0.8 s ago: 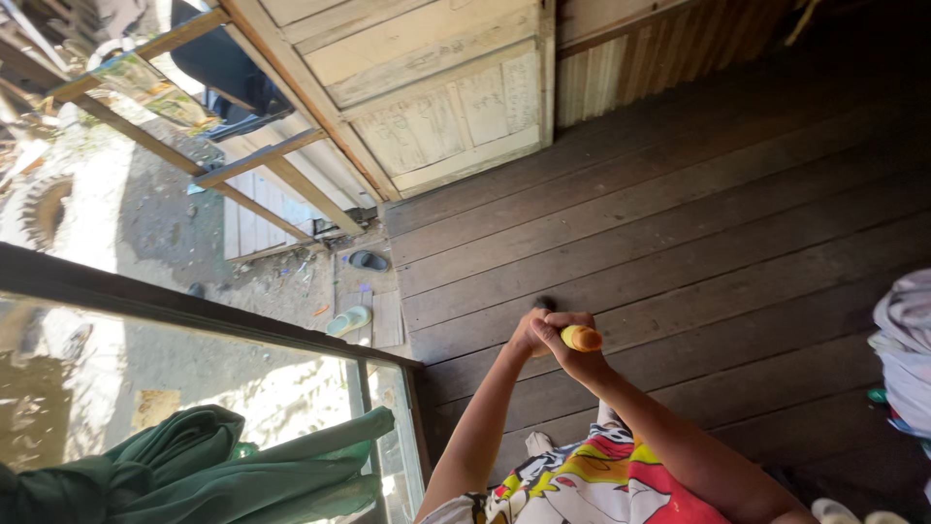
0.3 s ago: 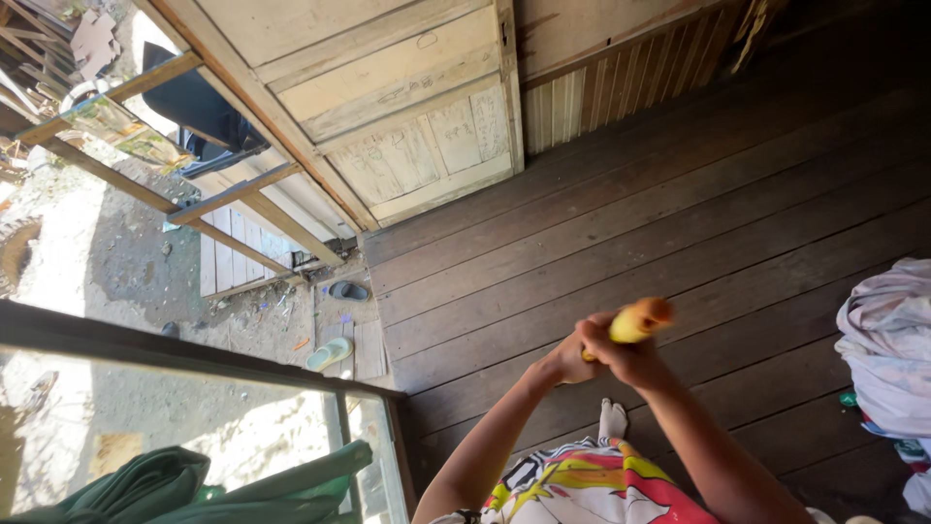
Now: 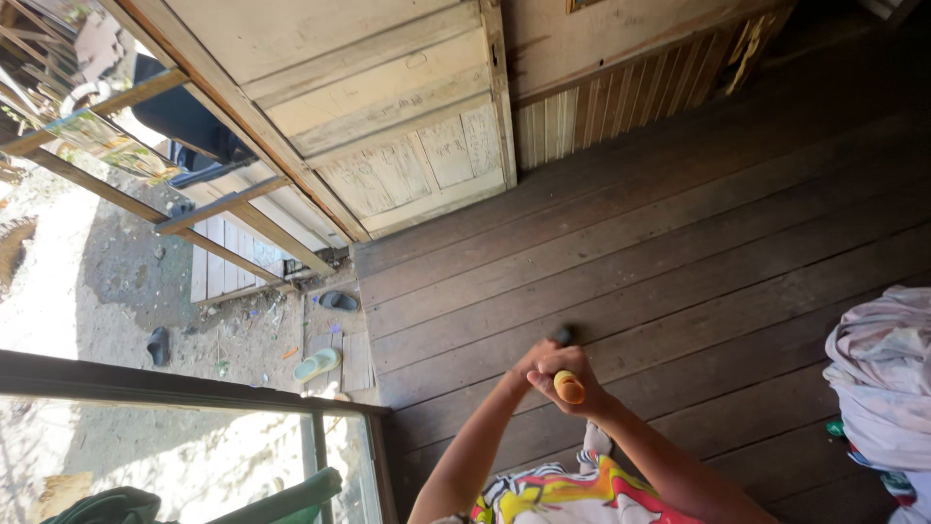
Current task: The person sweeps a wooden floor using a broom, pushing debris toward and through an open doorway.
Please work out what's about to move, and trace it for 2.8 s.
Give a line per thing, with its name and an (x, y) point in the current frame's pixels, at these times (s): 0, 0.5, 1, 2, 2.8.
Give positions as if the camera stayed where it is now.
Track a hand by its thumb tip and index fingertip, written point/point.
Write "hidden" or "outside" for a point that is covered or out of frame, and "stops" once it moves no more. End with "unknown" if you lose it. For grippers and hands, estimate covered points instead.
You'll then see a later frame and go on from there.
yellow-handled broom: (564, 370) (618, 336) (533, 308) (472, 238) (547, 183)
left hand: (576, 376)/(570, 372) (613, 344)/(610, 332) (538, 314)/(533, 310) (488, 248)/(481, 248) (559, 205)/(556, 203)
right hand: (533, 377)/(555, 382) (601, 331)/(625, 345) (514, 297)/(539, 303) (446, 230)/(473, 227) (504, 161)/(514, 170)

